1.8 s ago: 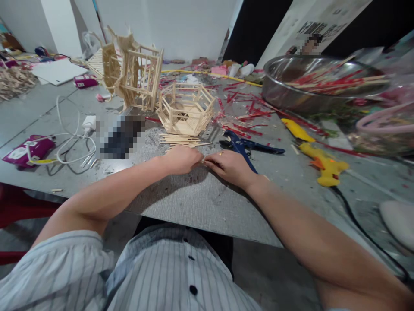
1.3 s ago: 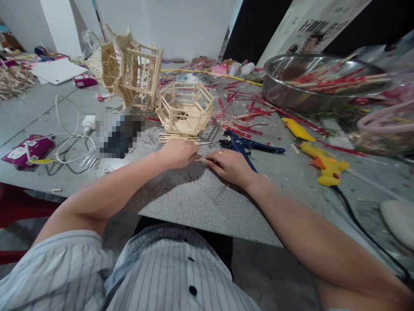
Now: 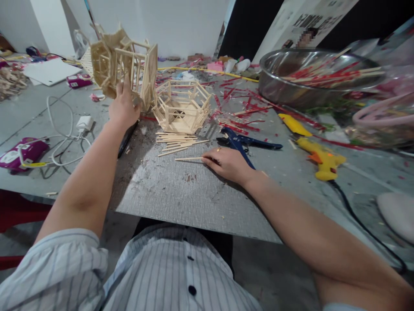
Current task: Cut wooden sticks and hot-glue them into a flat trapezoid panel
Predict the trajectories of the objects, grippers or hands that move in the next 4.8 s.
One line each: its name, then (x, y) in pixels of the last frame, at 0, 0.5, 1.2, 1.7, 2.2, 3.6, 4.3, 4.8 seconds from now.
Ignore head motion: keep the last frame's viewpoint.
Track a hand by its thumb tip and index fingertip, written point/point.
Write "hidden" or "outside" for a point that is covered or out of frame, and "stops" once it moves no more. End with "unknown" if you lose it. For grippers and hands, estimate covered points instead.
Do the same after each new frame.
left hand: (144, 101)/(131, 77) (135, 98)/(124, 97) (121, 109)/(113, 103) unknown

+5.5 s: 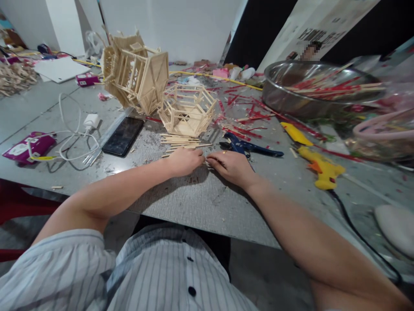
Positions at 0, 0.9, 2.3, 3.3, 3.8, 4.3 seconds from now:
blue cutting pliers: (241, 145) (241, 150) hidden (256, 126) (256, 128) (249, 132)
short wooden stick: (207, 163) (206, 162) (210, 157) (203, 143) (211, 157) (203, 145)
left hand: (197, 162)/(196, 164) (199, 161)/(196, 162) (197, 159)/(200, 158) (202, 145)/(196, 148) (214, 160)/(203, 159) (195, 150)/(192, 151)
right hand: (207, 159)/(206, 162) (236, 160)/(248, 164) unknown

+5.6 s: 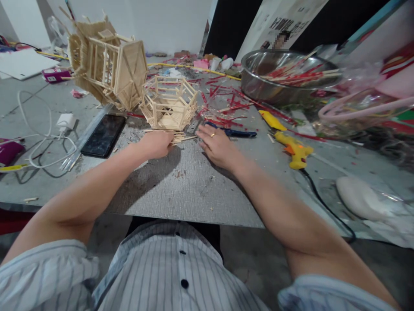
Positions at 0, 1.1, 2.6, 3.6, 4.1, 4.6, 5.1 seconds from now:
short wooden stick: (186, 138) (196, 151) (192, 154) (189, 150) stops
left hand: (170, 146)/(168, 144) (180, 155)/(180, 152) (174, 153)/(178, 155) (169, 145)/(171, 148) (169, 143)/(170, 143) (166, 142)/(166, 145) (167, 146)/(167, 149)
right hand: (201, 142)/(195, 133) (210, 157)/(203, 157) (205, 153)/(201, 157) (198, 151)/(194, 152) (195, 146)/(192, 148) (201, 147)/(199, 150) (200, 148)/(197, 150)

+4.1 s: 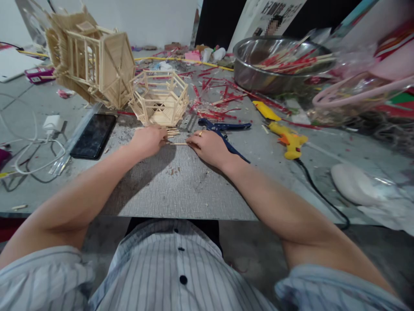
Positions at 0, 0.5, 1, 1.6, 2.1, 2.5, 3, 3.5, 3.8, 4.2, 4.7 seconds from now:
short wooden stick: (180, 143) (180, 143) (180, 146) (180, 142) (180, 142) (183, 142) (189, 144) (188, 144) stops
long wooden chopstick: hidden hidden hidden hidden hidden hidden hidden hidden hidden (244, 55) (214, 119)
red plastic chopstick wrapper: hidden hidden hidden hidden hidden hidden hidden hidden hidden (219, 72) (194, 128)
left hand: (162, 141)/(163, 141) (159, 140)/(159, 143) (160, 144)/(161, 147) (161, 141)/(160, 142) (165, 142)/(162, 143) (167, 142)/(170, 142) (178, 152)/(179, 153) (175, 153)/(175, 156) (175, 153)/(175, 153) (180, 140)/(184, 125) (178, 135)/(174, 138)
right hand: (189, 143)/(186, 145) (195, 143)/(193, 146) (194, 144)/(192, 146) (194, 143)/(192, 146) (193, 144)/(190, 146) (192, 143)/(189, 147) (221, 102)/(214, 101) (210, 103)/(214, 106) (220, 93)/(220, 97) (240, 47)/(248, 41) (236, 104)/(230, 113)

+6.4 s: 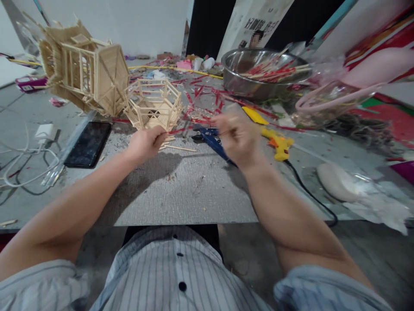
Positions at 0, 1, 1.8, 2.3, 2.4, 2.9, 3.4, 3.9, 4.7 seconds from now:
short wooden stick: (181, 148) (173, 151) (178, 155) (177, 155) (177, 154) (181, 155) (203, 149) (200, 152) (200, 148)
long wooden chopstick: hidden (203, 148) (212, 152) (211, 152) (211, 150) (212, 157) (180, 154) (178, 154) (176, 154)
long wooden chopstick: hidden hidden hidden hidden hidden hidden (183, 163) (179, 162) (176, 158)
left hand: (164, 135)/(163, 139) (151, 151)/(153, 153) (156, 153)/(157, 156) (157, 154)/(158, 156) (157, 153)/(158, 154) (167, 158)/(167, 162) (147, 159)/(143, 161) (143, 159)/(143, 160) (138, 154)/(142, 154)

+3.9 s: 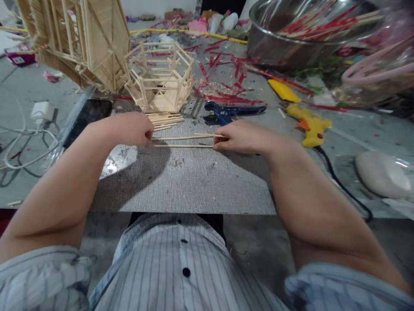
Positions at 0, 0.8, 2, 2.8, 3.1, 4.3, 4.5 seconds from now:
short wooden stick: (210, 135) (211, 129) (221, 122) (212, 127) (218, 123) (213, 128) (213, 128)
left hand: (146, 143)/(145, 144) (140, 137)/(145, 137) (139, 137)/(146, 137) (140, 137)/(147, 139) (140, 138)/(147, 139) (142, 142)/(149, 141) (142, 142)/(149, 142)
right hand: (217, 147)/(218, 149) (217, 142)/(218, 145) (224, 135)/(221, 138) (215, 139)/(218, 142) (219, 136)/(214, 135) (217, 139)/(211, 140) (217, 139)/(211, 140)

